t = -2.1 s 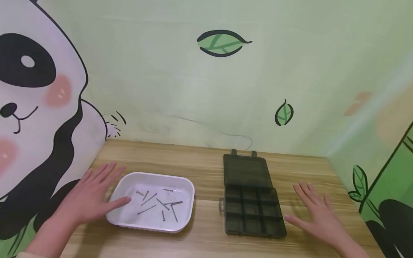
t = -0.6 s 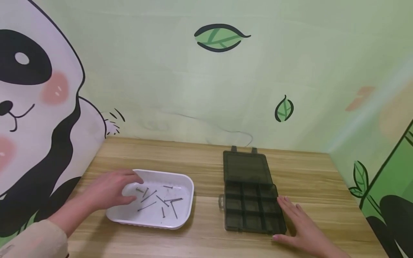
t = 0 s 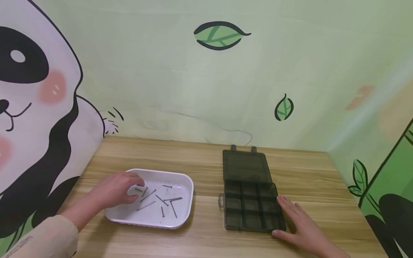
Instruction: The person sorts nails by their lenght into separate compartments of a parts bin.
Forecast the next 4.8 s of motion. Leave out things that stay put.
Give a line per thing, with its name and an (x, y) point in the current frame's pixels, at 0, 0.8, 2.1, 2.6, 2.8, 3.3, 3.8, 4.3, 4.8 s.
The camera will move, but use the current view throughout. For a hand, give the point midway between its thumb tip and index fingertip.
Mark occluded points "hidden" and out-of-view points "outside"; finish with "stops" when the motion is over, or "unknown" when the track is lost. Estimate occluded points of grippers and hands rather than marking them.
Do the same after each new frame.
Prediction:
short metal nail: (139, 190) hidden hidden (151, 178) (163, 176) (194, 175) hidden hidden hidden
left hand: (144, 187) (143, 190) (143, 186) (156, 175) (168, 173) (196, 172) (215, 175) (225, 179) (228, 181)

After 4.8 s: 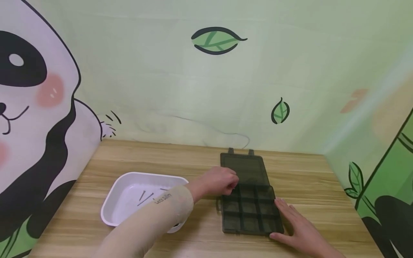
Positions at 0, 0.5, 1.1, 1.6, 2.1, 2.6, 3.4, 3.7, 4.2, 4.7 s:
left hand: (225, 183) (226, 183) (218, 178) (195, 174) (171, 176) (153, 180) (146, 188) (146, 188) stops

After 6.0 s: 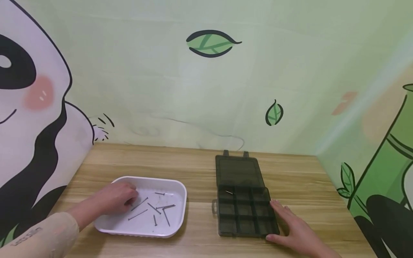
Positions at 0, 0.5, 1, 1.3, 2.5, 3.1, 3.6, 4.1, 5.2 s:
short metal nail: hidden (129, 196) (142, 187) (155, 183) hidden hidden hidden (228, 194) (228, 194)
left hand: (134, 198) (134, 192) (147, 183) (159, 180) (211, 178) (220, 184) (220, 186) (212, 183) (165, 179)

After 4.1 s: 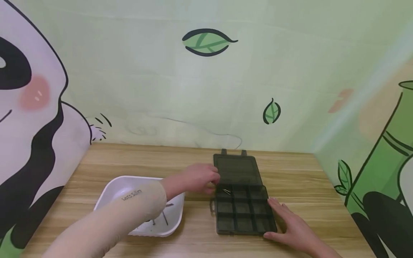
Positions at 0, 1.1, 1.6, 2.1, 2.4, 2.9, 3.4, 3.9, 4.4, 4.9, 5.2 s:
long metal nail: (138, 203) (138, 203) (138, 203) (138, 203) (138, 203) (138, 203) (138, 203) (138, 201) (138, 201) (140, 195) (146, 190)
left hand: (210, 182) (163, 179) (150, 184) (144, 190) (143, 193) (141, 196) (140, 198) (139, 195) (137, 195) (139, 192) (143, 186)

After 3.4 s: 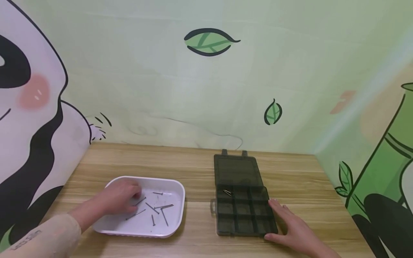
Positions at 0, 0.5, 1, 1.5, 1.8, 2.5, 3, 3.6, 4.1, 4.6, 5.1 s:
long metal nail: (139, 202) (138, 201) (138, 201) (140, 196) (146, 191) (175, 182) (199, 187) (220, 193) (225, 199) (228, 203) (228, 205)
left hand: (140, 198) (139, 196) (137, 195) (139, 192) (143, 186) (168, 177) (192, 179) (210, 185) (215, 190) (218, 195) (219, 196)

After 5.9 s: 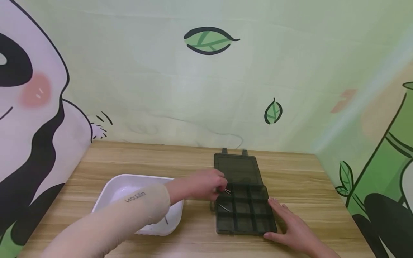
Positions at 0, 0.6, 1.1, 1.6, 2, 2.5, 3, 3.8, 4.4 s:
left hand: (215, 187) (185, 177) (163, 178) (151, 185) (144, 192) (140, 196) (139, 202) stops

